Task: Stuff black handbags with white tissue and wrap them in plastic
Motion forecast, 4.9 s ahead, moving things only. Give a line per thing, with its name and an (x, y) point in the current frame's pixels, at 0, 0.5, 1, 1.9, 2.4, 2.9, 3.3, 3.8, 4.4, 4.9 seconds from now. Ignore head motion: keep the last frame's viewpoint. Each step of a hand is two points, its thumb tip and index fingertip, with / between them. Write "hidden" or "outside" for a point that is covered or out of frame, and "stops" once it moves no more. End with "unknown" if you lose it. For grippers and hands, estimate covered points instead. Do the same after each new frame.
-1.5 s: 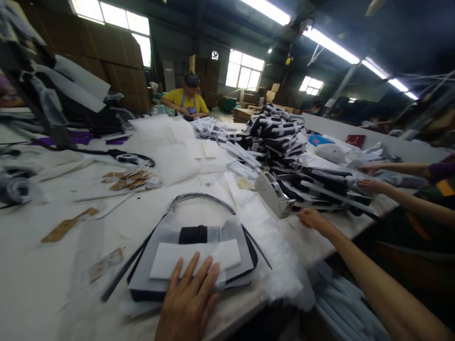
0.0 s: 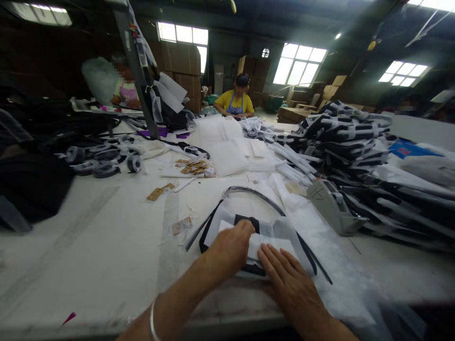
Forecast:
black handbag wrapped in white foam: (249, 239) (246, 238) (235, 223) (232, 218) (234, 211) (237, 205) (236, 221) stops
clear plastic band: hidden hidden hidden hidden hidden hidden (229, 282) (226, 193) (223, 198) (230, 184)
left hand: (246, 240)/(255, 231) (243, 217)/(234, 215) (213, 251)/(227, 237) (210, 241)/(220, 228) (211, 234)/(212, 218) (208, 229)/(213, 214) (215, 245)/(226, 233) (228, 246)/(237, 234) (220, 248)/(230, 236) (221, 245)/(230, 234)
right hand: (269, 277)/(256, 255) (265, 269)/(254, 249) (253, 249)/(244, 232) (228, 236)/(220, 221) (288, 245)/(282, 228) (220, 269)/(229, 238) (221, 303)/(224, 302) (220, 197)/(225, 190) (220, 191)/(224, 190) (228, 188)/(230, 187)

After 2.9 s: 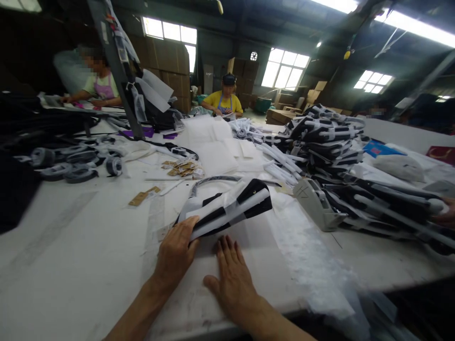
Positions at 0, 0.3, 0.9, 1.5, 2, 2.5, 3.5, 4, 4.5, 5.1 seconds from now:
black handbag wrapped in white foam: (224, 207) (224, 223) (225, 221) (221, 222) (225, 221) (230, 224) stops
clear plastic band: hidden (217, 288) (215, 195) (212, 199) (219, 185) (214, 220) (218, 227) (216, 260) (220, 240) (222, 225)
left hand: (195, 234)/(199, 218) (201, 250)/(213, 237) (215, 250)/(224, 237) (206, 253)/(218, 239) (207, 249)/(218, 237) (205, 249)/(214, 233) (216, 267)/(221, 247) (215, 250)/(218, 237) (213, 257)/(219, 249) (219, 242)/(227, 235)
right hand: (208, 274)/(217, 241) (208, 310)/(211, 309) (208, 199)/(214, 192) (208, 192)/(212, 191) (216, 190)/(218, 188) (221, 241)/(212, 238) (220, 233)/(220, 238) (228, 290)/(217, 302) (217, 226)/(218, 230) (222, 224)/(223, 224)

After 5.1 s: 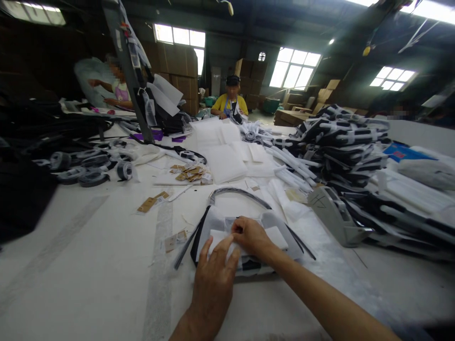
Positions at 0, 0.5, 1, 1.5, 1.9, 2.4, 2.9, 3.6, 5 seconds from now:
piece of clear tape: hidden hidden hidden (350, 232) (344, 228) (364, 247) (350, 232) (228, 216) hidden
left hand: (232, 258)/(240, 250) (241, 267)/(244, 252) (240, 269)/(244, 254) (242, 271)/(245, 255) (244, 271)/(244, 252) (243, 270)/(244, 252) (241, 269)/(245, 253) (240, 270)/(242, 252) (181, 241)/(181, 235)
right hand: (233, 235)/(234, 235) (302, 205)/(301, 208) (351, 229)/(357, 233) (355, 229)/(349, 236) (348, 228)/(347, 229) (374, 253)/(372, 256) (337, 238)/(336, 245) (230, 230)/(223, 211) (241, 260)/(229, 235)

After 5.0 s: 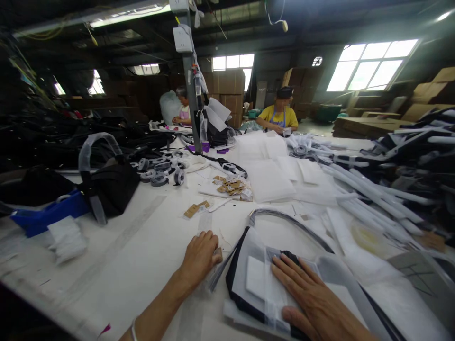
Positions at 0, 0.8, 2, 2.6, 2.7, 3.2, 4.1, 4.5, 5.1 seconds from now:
brown hang tag set with string: (215, 256) (207, 331) (251, 310) (280, 239) (275, 236) (269, 238) (238, 222) (242, 221) (234, 223)
left hand: (217, 256)/(218, 250) (224, 293)/(237, 266) (257, 292)/(261, 286) (244, 224)/(251, 218) (249, 224)/(254, 216) (246, 220)/(248, 225) (238, 205)/(243, 212) (239, 225)/(248, 220) (234, 218)/(230, 223)
right hand: (286, 311)/(271, 269) (226, 294)/(221, 269) (284, 255)/(279, 248) (261, 222)/(260, 223) (259, 224)/(260, 225) (255, 227)/(255, 227) (238, 224)/(242, 220) (242, 224)/(241, 217) (236, 219)/(237, 220)

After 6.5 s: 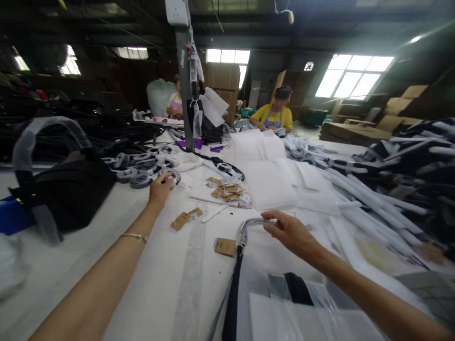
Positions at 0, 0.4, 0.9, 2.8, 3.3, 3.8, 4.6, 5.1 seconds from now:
black handbag wrapped in white foam: (297, 303) (303, 315) (293, 308) stops
coiled strap in plastic wrap: (175, 188) (275, 258) (273, 254) (268, 248) stops
brown cardboard strip: hidden hidden hidden hidden hidden outside (319, 229) (327, 224)
narrow white strip: hidden hidden hidden hidden hidden (448, 242) (307, 190) (307, 212)
right hand: (265, 226)/(260, 218) (277, 242)/(266, 217) (268, 243)/(260, 237) (422, 239)/(428, 238) (395, 250)/(408, 249) (441, 244)/(448, 250) (301, 200)/(304, 197) (313, 211)/(318, 214)

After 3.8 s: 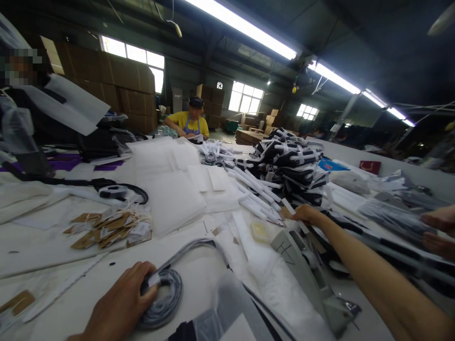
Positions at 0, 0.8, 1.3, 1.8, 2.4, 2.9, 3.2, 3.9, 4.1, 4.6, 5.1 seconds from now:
coiled strap in plastic wrap: (161, 297) (162, 300) (161, 300) (163, 299) (163, 299) (164, 295) (160, 299) (161, 296) (159, 298) (158, 300) (150, 315)
brown cardboard strip: (302, 225) (221, 235) (230, 224) (230, 231) (226, 218) (166, 285) outside (179, 308) outside outside (163, 318)
narrow white strip: (289, 207) (206, 199) (208, 223) stops
right hand: (287, 209)/(290, 211) (204, 211)/(207, 207) (219, 215)/(223, 217) (224, 229)/(227, 225) (221, 224)/(225, 223) (164, 284)/(157, 285) (153, 313)/(141, 329) (158, 303)/(159, 310) (149, 320)/(148, 331) (150, 316)/(159, 323) (149, 292)/(144, 299)

